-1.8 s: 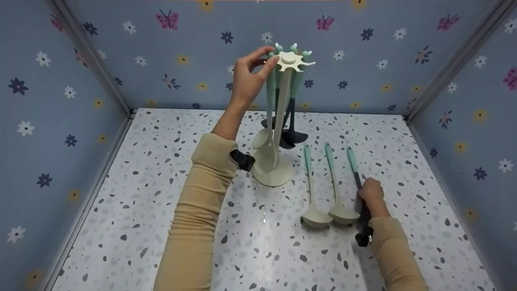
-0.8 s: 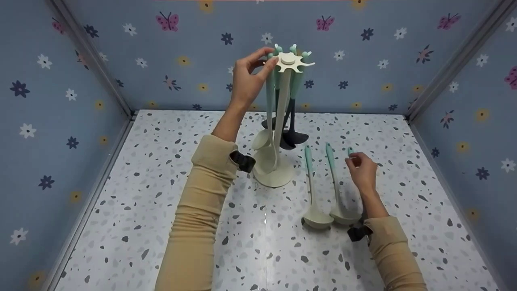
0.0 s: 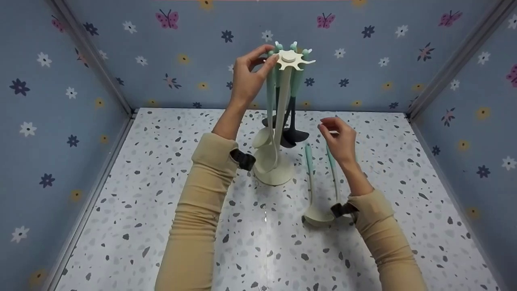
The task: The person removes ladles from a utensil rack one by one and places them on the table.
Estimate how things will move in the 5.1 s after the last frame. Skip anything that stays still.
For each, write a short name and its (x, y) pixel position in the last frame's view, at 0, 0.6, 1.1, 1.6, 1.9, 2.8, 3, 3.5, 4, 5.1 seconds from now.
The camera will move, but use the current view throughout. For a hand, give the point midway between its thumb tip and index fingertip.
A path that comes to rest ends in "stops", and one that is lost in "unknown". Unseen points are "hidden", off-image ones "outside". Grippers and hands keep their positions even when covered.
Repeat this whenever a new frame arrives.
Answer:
black ladle with mint handle: (293, 104) (293, 104) (293, 104) (293, 104) (293, 103) (299, 106) (299, 107) (303, 109) (314, 110) (372, 130)
right hand: (314, 119) (295, 110) (286, 111) (283, 109) (283, 109) (290, 116) (291, 117) (292, 120) (303, 119) (363, 131)

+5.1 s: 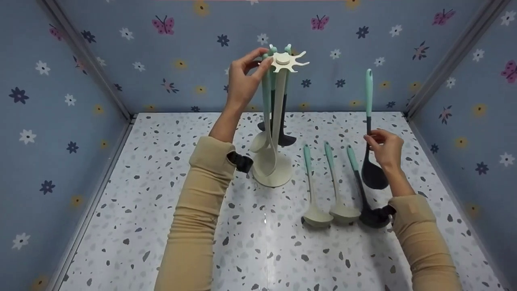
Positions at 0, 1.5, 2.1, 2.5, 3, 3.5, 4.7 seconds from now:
black ladle with mint handle: (368, 129) (392, 164) (391, 178) (389, 182) (386, 184) (383, 185) (410, 220)
right hand: (360, 131) (386, 165) (384, 176) (383, 180) (381, 183) (380, 183) (361, 155)

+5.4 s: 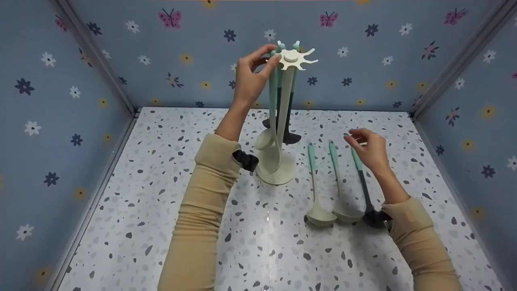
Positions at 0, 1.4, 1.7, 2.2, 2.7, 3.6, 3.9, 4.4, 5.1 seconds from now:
left hand: (273, 50) (273, 50) (273, 51) (273, 51) (273, 51) (255, 66) (259, 96) (268, 124) (271, 131)
right hand: (340, 131) (304, 63) (296, 61) (296, 55) stops

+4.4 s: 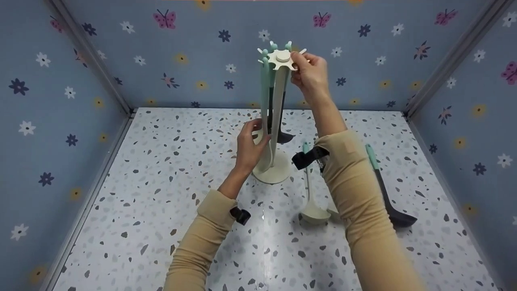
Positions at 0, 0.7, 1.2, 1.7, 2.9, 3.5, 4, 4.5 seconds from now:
cream ladle with mint handle: (265, 116) (265, 116) (265, 116) (262, 117) (239, 138) (237, 158) (237, 172) (235, 180)
left hand: (261, 123) (265, 130) (262, 130) (259, 131) (238, 150) (233, 168) (231, 179) (229, 184)

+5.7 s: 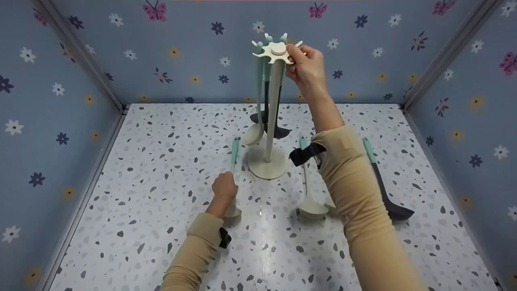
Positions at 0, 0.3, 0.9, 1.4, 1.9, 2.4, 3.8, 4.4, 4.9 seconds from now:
cream ladle with mint handle: (258, 97) (258, 97) (258, 97) (258, 97) (258, 97) (260, 96) (248, 93) (221, 109) (209, 133)
left hand: (228, 179) (234, 170) (245, 142) (249, 116) (254, 105) (256, 105) (245, 101) (218, 116) (206, 136)

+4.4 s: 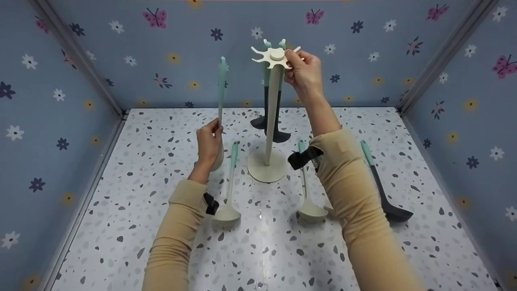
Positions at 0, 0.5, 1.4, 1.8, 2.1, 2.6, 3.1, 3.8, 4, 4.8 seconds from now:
cream ladle with mint handle: (221, 113) (209, 137) (208, 170) (207, 179) (207, 181) stops
left hand: (217, 120) (205, 140) (200, 171) (199, 174) (200, 174) (201, 176) (201, 177) (211, 157) (216, 143) (234, 77)

